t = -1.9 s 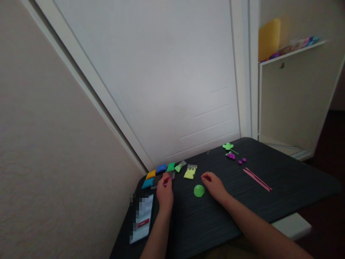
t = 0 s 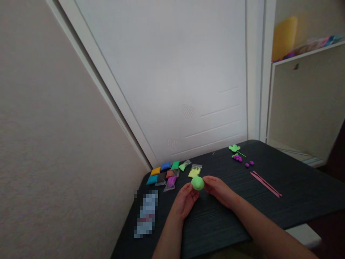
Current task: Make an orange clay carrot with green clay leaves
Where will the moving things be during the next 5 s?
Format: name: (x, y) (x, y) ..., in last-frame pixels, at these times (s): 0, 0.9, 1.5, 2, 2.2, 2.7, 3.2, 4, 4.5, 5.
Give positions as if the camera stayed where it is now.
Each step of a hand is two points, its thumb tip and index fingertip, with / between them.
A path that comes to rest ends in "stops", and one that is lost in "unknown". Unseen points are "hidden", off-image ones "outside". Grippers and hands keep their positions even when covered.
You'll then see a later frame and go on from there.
left hand: (191, 187)/(193, 185) (191, 189)/(194, 188) (189, 186)/(191, 184) (190, 185)/(193, 183) (190, 186)/(193, 184) (192, 186)/(195, 185) (192, 187)/(196, 186) (195, 188)/(198, 187) stops
right hand: (205, 179)/(202, 182) (204, 184)/(201, 188) (203, 183)/(200, 177) (201, 188)/(198, 183) (201, 188)/(198, 183) (204, 181)/(203, 183) (202, 185)/(200, 187) (204, 185)/(202, 185) stops

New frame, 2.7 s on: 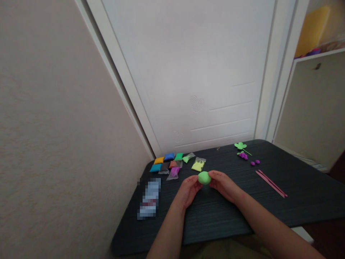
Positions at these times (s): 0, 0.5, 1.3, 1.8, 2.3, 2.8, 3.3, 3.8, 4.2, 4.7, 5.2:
left hand: (197, 178)/(200, 177) (198, 178)/(201, 178) (200, 180)/(203, 179) (201, 181)/(204, 180) (202, 181)/(204, 180) (203, 182)/(203, 182) (203, 182)/(204, 181) (203, 182)/(204, 180) (203, 182)/(204, 180) (205, 184)/(205, 181) (207, 185)/(207, 183)

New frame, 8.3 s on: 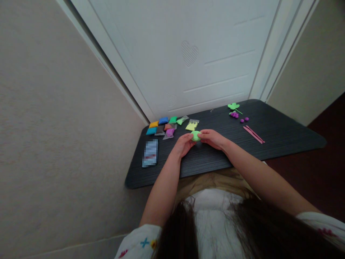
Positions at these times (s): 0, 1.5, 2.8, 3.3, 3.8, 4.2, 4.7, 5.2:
right hand: (199, 136)/(199, 137) (199, 136)/(198, 137) (200, 132)/(198, 127) (198, 135)/(197, 130) stops

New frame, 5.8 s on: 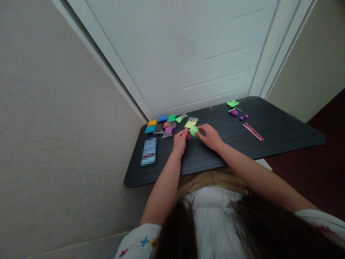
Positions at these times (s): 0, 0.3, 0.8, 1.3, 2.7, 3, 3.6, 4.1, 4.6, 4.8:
light green clay lump: (194, 131) (194, 131) (193, 132) (193, 132) (195, 131) (199, 124) (195, 133) stops
right hand: (198, 134)/(197, 130) (198, 134)/(196, 130) (197, 135)/(195, 131) (198, 135)/(194, 130) (199, 130)/(198, 131) (201, 126)/(200, 126) (199, 131)/(198, 132) stops

